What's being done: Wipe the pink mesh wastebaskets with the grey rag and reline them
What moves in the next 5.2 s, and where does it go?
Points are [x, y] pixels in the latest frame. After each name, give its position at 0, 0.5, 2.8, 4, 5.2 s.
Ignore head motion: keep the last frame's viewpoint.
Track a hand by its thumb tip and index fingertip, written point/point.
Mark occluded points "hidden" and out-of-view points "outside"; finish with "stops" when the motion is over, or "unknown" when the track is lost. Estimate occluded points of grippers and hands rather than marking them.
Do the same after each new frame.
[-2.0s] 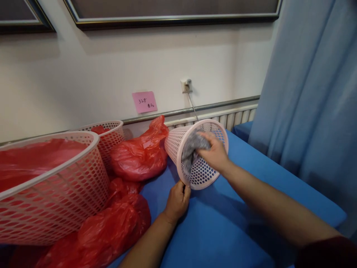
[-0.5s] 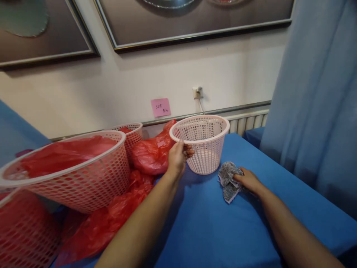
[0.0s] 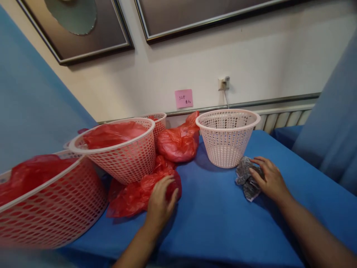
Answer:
grey rag: [248, 178] [260, 181] stops
red plastic bin liner: [152, 191] [154, 208] [208, 170] [203, 177] [206, 178]
left hand: [177, 190]/[175, 181] [172, 208]/[175, 205] [184, 173]/[181, 165] [166, 171]/[159, 163] [180, 185]/[178, 181]
right hand: [250, 170]/[250, 161] [207, 208]/[201, 193] [257, 163]/[259, 160] [259, 162]/[257, 157] [262, 171]/[278, 163]

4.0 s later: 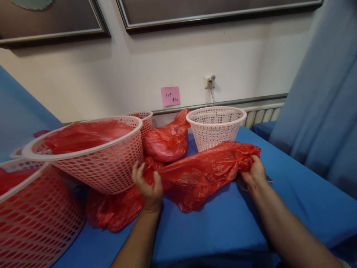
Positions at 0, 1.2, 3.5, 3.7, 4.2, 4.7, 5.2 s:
small pink mesh wastebasket: [215, 130] [215, 130] [215, 130] [219, 135] [220, 150] [220, 149] [212, 151]
red plastic bin liner: [202, 172] [205, 170] [202, 105] [206, 102] [205, 109] [210, 110] [194, 110]
left hand: [159, 173]/[149, 165] [174, 185]/[172, 183] [195, 143]/[198, 128] [201, 130]/[206, 125] [205, 146]/[207, 143] [208, 135]/[209, 137] [174, 117]/[189, 102]
right hand: [247, 154]/[245, 150] [251, 162]/[264, 153] [231, 116]/[229, 118] [235, 116]/[231, 119] [234, 117]/[228, 110] [223, 121]/[218, 114] [212, 113]/[195, 114]

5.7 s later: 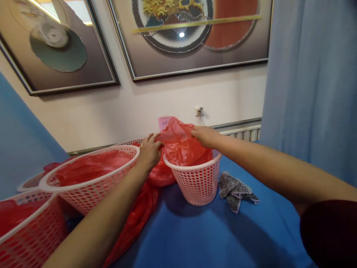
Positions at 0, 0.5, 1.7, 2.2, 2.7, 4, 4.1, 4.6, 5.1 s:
red plastic bin liner: [183, 145] [192, 143] [195, 143] [197, 145] [198, 145] [196, 151] stops
left hand: [160, 148]/[164, 148] [167, 159]/[169, 146] [177, 170]/[180, 170] [179, 176]/[180, 178] [181, 178]/[182, 173] [177, 163]/[177, 158] [177, 165]/[177, 158] [171, 170]/[177, 160] [164, 166]/[170, 170]

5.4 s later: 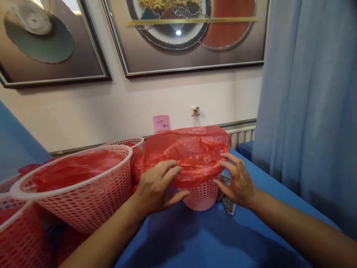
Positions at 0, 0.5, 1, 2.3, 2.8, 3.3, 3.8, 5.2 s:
left hand: [184, 185]/[181, 169] [172, 174]/[174, 171] [168, 177]/[168, 177] [170, 159]/[169, 152] [153, 160]/[152, 159] [163, 160]/[159, 162] [160, 172]/[163, 168] [169, 165]/[163, 158]
right hand: [217, 176]/[219, 161] [232, 158]/[226, 156] [226, 175]/[218, 167] [211, 173]/[202, 172] [228, 167]/[221, 171] [205, 185]/[202, 178] [210, 186]/[207, 181] [203, 179]/[194, 170]

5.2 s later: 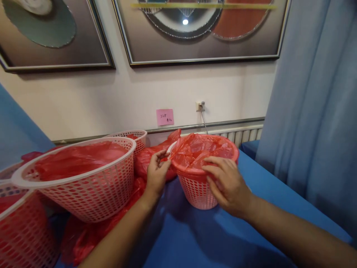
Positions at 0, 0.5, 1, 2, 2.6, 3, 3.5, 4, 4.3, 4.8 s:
left hand: [174, 160]/[168, 152] [167, 164]/[167, 169] [177, 174]/[174, 177] [188, 167]/[183, 172] [168, 155]/[169, 158] [178, 174]/[175, 172] [173, 171]/[170, 169] [171, 175]/[167, 169] [169, 179]/[165, 166] [201, 174]/[196, 169]
right hand: [212, 177]/[203, 167] [210, 177]/[205, 170] [225, 165]/[217, 165] [219, 168]/[214, 165] [219, 170]/[214, 166] [226, 160]/[221, 153] [221, 172]/[227, 158] [228, 166]/[233, 160] [231, 169]/[233, 163] [214, 167]/[213, 162]

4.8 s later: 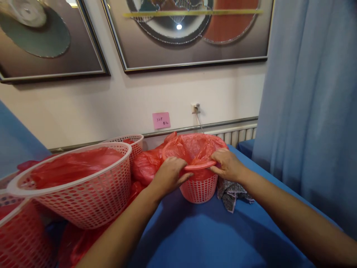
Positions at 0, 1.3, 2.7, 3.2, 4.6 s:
left hand: [194, 177]/[189, 172] [181, 169]/[187, 167] [184, 175]/[190, 160] [176, 174]/[187, 163] [185, 180]/[195, 172]
right hand: [207, 169]/[207, 164] [217, 175]/[210, 162] [203, 175]/[204, 171] [211, 172]/[215, 169] [221, 173]/[211, 157]

